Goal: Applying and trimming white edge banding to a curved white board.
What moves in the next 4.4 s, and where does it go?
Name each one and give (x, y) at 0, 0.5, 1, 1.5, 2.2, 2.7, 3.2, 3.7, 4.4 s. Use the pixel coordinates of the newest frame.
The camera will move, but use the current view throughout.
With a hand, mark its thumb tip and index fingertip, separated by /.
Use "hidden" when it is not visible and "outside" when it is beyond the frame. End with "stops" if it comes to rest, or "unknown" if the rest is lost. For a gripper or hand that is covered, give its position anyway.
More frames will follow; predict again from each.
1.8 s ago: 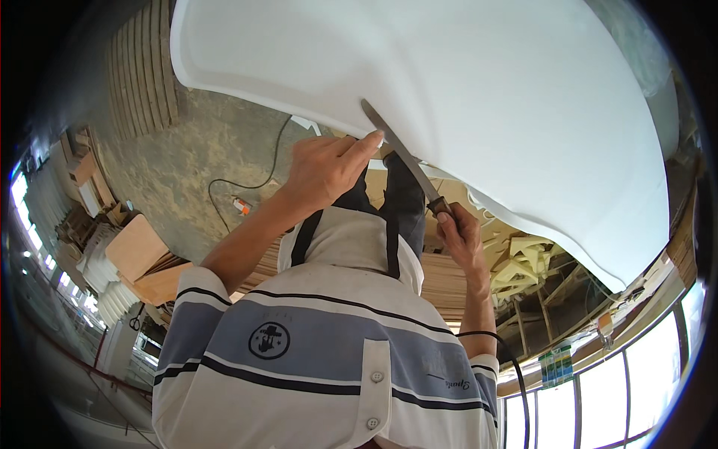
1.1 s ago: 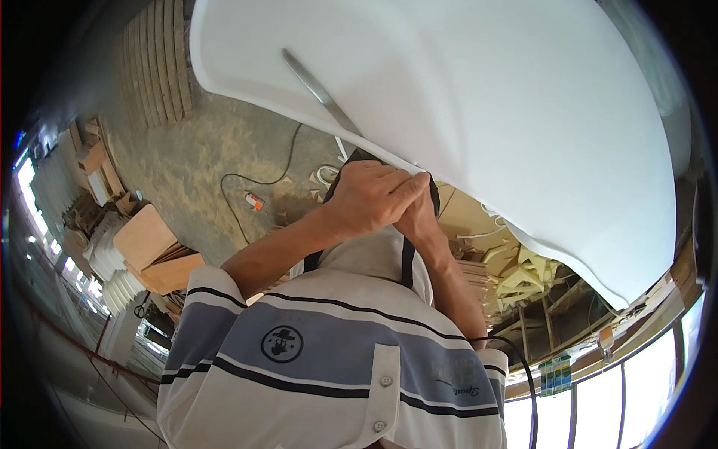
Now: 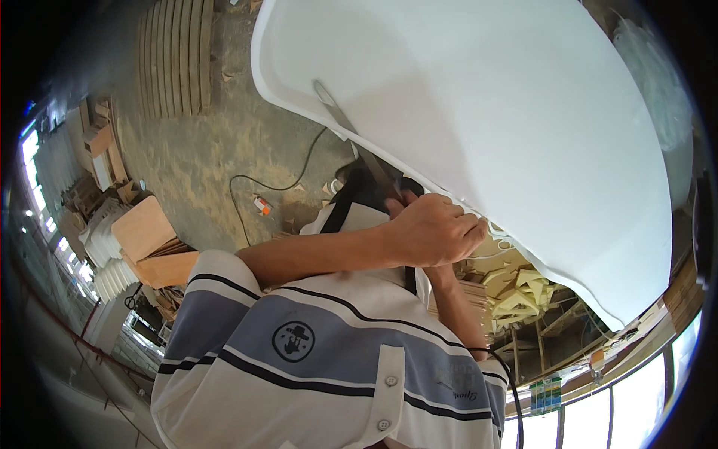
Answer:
long knife with dark handle: (361, 146) (335, 104) (335, 107) (334, 134) (317, 129) (302, 126) (290, 98) (278, 116) (270, 115)
white foam edge strip: (387, 156) (370, 146) (348, 130) (327, 137) (309, 136) (299, 138) (275, 110) (265, 103) (265, 121)
left hand: (473, 234)/(482, 223) (425, 223)/(440, 212) (347, 140)/(349, 130) (347, 174)/(366, 160) (340, 193)/(359, 181) (337, 216)/(354, 205) (277, 160)/(303, 150) (265, 137)/(280, 134) (259, 198)/(277, 200)
right hand: (381, 197)/(385, 187) (361, 157)/(361, 158) (348, 158)/(347, 157) (346, 198)/(346, 199) (324, 198)/(326, 198) (293, 181)/(300, 179) (273, 145)/(281, 146) (254, 169)/(252, 172) (233, 172)/(246, 167)

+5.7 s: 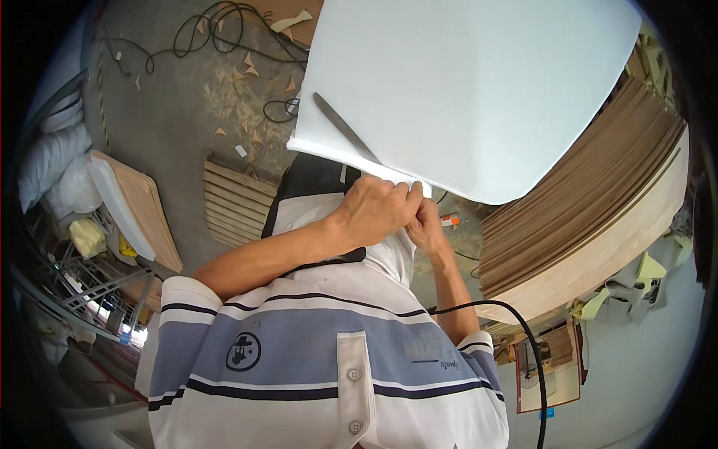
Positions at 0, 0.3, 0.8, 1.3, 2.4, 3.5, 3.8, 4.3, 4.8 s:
long knife with dark handle: (368, 154) (370, 156) (293, 122) (244, 175) (590, 167) (671, 155) hidden hidden hidden
white foam edge strip: (365, 165) (362, 164) (363, 171) (423, 222) hidden hidden hidden hidden hidden
white foam edge strip: hidden hidden hidden hidden hidden hidden hidden outside (615, 29)
left hand: (402, 204)/(413, 183) (394, 198)/(404, 178) (409, 214)/(420, 200) (444, 277)/(459, 266) (270, 34)/(225, 14) unknown
right hand: (399, 203)/(398, 209) (401, 206)/(400, 208) (343, 191)/(359, 176) (287, 187)/(298, 181) (533, 161)/(532, 164) (642, 156)/(640, 160) (677, 157)/(675, 162) unknown

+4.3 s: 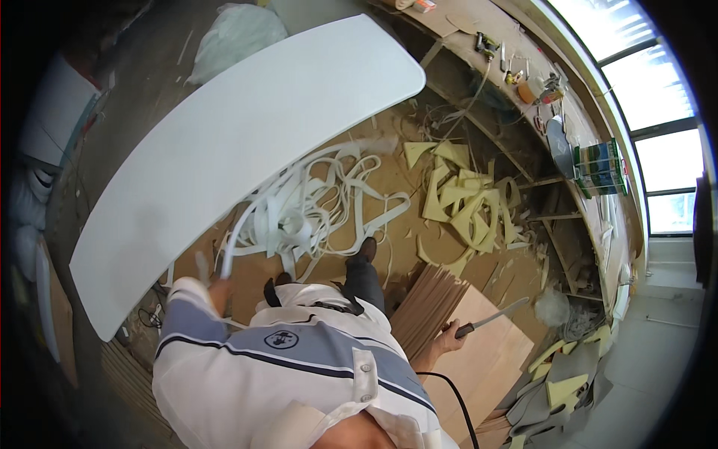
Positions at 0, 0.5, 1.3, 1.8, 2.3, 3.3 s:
long knife with dark handle: (489, 319) (502, 154) (488, 35) (482, 29) (482, 29) hidden
large curved white board: (224, 146) (224, 146) (269, 166) (267, 170) (277, 172) (259, 177)
white foam edge strip: (247, 213) (285, 271) hidden hidden hidden hidden
left hand: (255, 284)/(253, 282) (301, 268)/(303, 269) (310, 157)/(312, 164) (315, 153)/(315, 161) (317, 149)/(316, 156) (293, 155)/(298, 158)
right hand: (466, 330)/(468, 332) (483, 189)/(490, 190) (481, 49)/(491, 49) (400, 64)/(396, 72) (397, 50)/(390, 64) (329, 55)/(325, 31)

